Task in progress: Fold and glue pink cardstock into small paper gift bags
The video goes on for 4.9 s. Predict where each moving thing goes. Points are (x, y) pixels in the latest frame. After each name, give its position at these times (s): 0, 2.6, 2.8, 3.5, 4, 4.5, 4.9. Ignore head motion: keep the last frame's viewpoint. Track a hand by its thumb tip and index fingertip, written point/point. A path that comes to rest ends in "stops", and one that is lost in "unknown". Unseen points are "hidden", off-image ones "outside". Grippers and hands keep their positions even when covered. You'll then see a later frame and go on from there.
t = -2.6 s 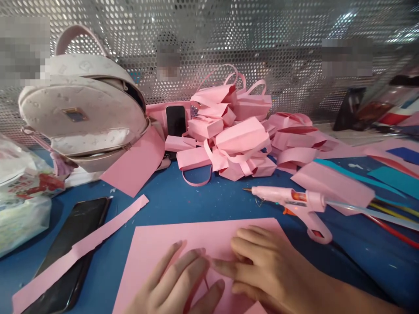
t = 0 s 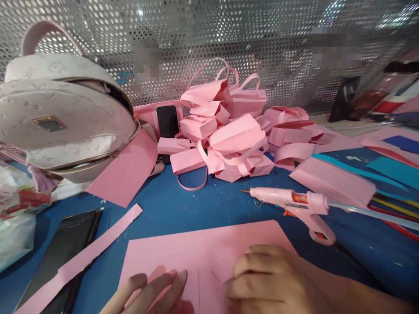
partly folded pink paper bag: (204, 295) (197, 295) (199, 303) outside outside outside outside
right hand: outside outside/(226, 312) unknown

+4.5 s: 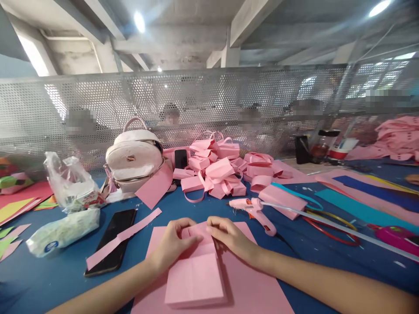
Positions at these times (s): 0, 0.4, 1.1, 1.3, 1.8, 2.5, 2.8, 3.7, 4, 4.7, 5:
partly folded pink paper bag: (195, 269) (200, 258) (201, 243) (201, 244) (202, 244) (202, 242) (202, 244) (201, 251) (201, 251) (202, 255) (203, 257)
left hand: (200, 233)/(198, 234) (196, 240)/(193, 233) (197, 240)/(192, 229) (196, 241)/(193, 232) (197, 240)/(193, 231) (194, 225)/(191, 227) (196, 230)/(198, 231) (200, 240)/(206, 239) (204, 237)/(212, 238) (201, 244)/(209, 250) (195, 247)/(205, 244)
right hand: (204, 226)/(214, 236) (207, 228)/(219, 237) (208, 228)/(215, 236) (208, 228)/(216, 236) (207, 228)/(214, 235) (208, 224)/(214, 232) (207, 227)/(213, 233) (206, 230)/(211, 236) (205, 234)/(210, 236) (204, 242)/(204, 239) (204, 243)/(206, 237)

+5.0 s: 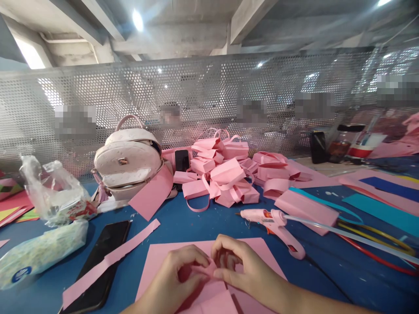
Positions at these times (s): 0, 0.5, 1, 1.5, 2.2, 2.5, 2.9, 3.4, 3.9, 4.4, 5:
partly folded pink paper bag: (211, 295) (208, 297) (207, 298) (206, 299) (204, 300) (205, 297) (208, 298) (210, 304) (213, 305) (213, 305) (212, 310)
left hand: (200, 277)/(213, 274) (207, 277)/(210, 281) (214, 277)/(215, 284) (215, 278)/(209, 284) (216, 279)/(198, 279) (210, 267)/(195, 271) (211, 270)/(198, 276) (206, 267)/(213, 269) (205, 267)/(207, 272) (208, 268)/(202, 271) (209, 262)/(210, 261)
right hand: (212, 274)/(215, 265) (214, 267)/(220, 267) (214, 271)/(217, 278) (213, 272)/(209, 276) (211, 273)/(203, 279) (212, 269)/(205, 266) (211, 268)/(214, 271) (211, 269)/(211, 269) (211, 269)/(212, 268) (212, 269)/(215, 272) (214, 267)/(222, 274)

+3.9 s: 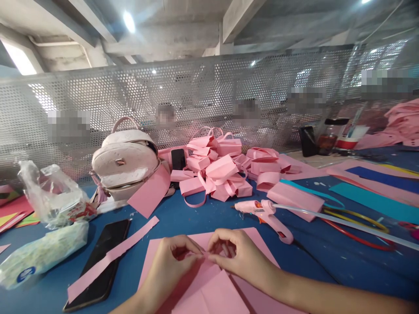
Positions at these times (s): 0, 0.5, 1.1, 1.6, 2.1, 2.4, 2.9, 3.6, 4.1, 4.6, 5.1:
partly folded pink paper bag: (209, 288) (209, 287) (208, 291) (216, 298) (211, 289) stops
left hand: (201, 255)/(203, 259) (204, 255)/(199, 258) (204, 250)/(206, 249) (219, 264)/(209, 259) (199, 242)/(194, 266) (201, 245)/(183, 273) (209, 255)/(199, 277) (210, 256)/(190, 271) (209, 257)/(186, 270) (209, 256)/(190, 271) (209, 256)/(191, 271)
right hand: (207, 257)/(209, 256) (208, 257)/(211, 260) (210, 254)/(217, 260) (212, 250)/(231, 261) (218, 236)/(220, 243) (216, 247)/(215, 247) (209, 259)/(210, 263) (210, 253)/(204, 257) (210, 256)/(201, 245) (210, 253)/(206, 251) (212, 249)/(211, 255)

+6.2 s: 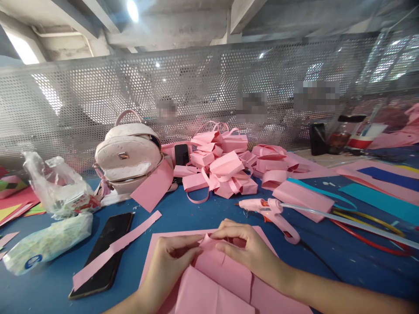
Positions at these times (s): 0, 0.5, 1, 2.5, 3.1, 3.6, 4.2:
partly folded pink paper bag: (215, 279) (215, 279) (219, 282) (214, 272) (217, 272) (218, 277) (228, 294)
left hand: (203, 248)/(207, 235) (203, 251)/(211, 240) (206, 256)/(213, 252) (194, 238)/(198, 231) (196, 238)/(197, 248) (205, 243)/(200, 251) (206, 255)/(205, 267)
right hand: (213, 241)/(207, 242) (217, 230)/(210, 243) (215, 230)/(221, 242) (216, 229)/(216, 230) (216, 232)/(215, 235) (213, 237)/(213, 244) (213, 242)/(215, 248)

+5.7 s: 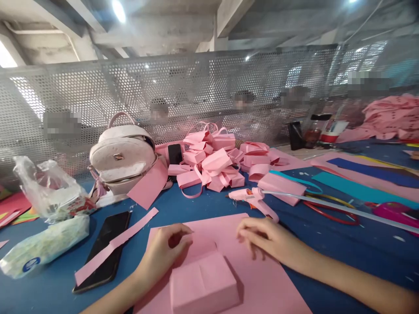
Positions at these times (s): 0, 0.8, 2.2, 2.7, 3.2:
partly folded pink paper bag: (202, 272) (201, 275) (200, 255) stops
pink hot glue gun: (251, 197) (252, 197) (233, 219) stops
left hand: (190, 238)/(193, 238) (197, 240)/(201, 233) (196, 234)/(201, 242) stops
right hand: (237, 229)/(240, 241) (255, 208)/(250, 204) (240, 233)/(228, 223) stops

